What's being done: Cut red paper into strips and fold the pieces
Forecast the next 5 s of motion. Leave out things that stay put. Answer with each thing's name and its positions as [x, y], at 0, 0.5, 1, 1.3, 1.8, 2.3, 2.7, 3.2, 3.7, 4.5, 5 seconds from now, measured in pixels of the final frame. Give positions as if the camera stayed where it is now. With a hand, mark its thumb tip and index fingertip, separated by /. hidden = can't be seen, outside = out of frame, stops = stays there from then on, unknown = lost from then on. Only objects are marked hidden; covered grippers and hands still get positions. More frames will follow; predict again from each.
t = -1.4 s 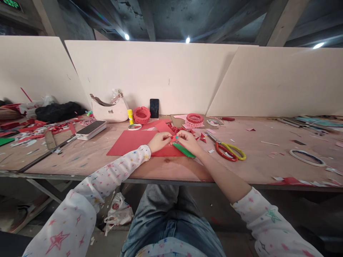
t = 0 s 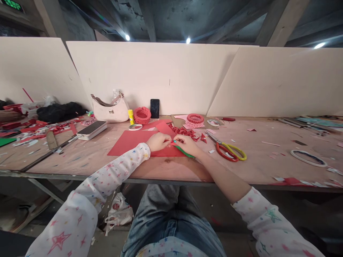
small red paper strip: [173, 143] [171, 141] [172, 143] [172, 144] [175, 136] [173, 139] [175, 135] [173, 144] [170, 142] [172, 140] [172, 141]
left hand: [171, 142]/[170, 146] [170, 139]/[164, 145] [171, 143]/[171, 147] [170, 144]/[168, 147] [165, 136]/[162, 141] [169, 135]/[164, 142] [165, 132]/[163, 137] [172, 141]/[173, 147] [167, 140]/[166, 145] [172, 139]/[167, 145] [171, 141]/[171, 145]
right hand: [176, 142]/[174, 143] [178, 141]/[174, 143] [176, 144]/[173, 145] [176, 144]/[174, 146] [182, 137]/[181, 140] [181, 140]/[180, 142] [183, 137]/[183, 140] [176, 145]/[176, 147] [177, 146]/[176, 147] [176, 139]/[175, 140] [176, 142]/[172, 139]

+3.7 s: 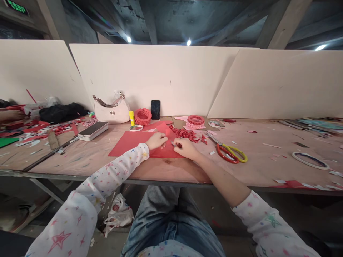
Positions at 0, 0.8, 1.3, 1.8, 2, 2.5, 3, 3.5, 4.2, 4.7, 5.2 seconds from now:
left hand: [167, 141]/[166, 146] [172, 140]/[167, 146] [171, 142]/[171, 146] [172, 144]/[175, 144] [171, 144]/[176, 144] [172, 142]/[174, 145] [173, 142]/[173, 146] [173, 142]/[173, 145] [173, 140]/[174, 144] [172, 140]/[170, 145] [164, 119]/[164, 114]
right hand: [177, 147]/[176, 148] [176, 140]/[175, 141] [176, 144]/[172, 140] [177, 140]/[176, 140] [177, 140]/[177, 139] [177, 141]/[177, 140] [177, 141]/[177, 141] [176, 140]/[175, 141] [179, 137]/[178, 140] [177, 137]/[173, 139] [178, 134]/[176, 136]

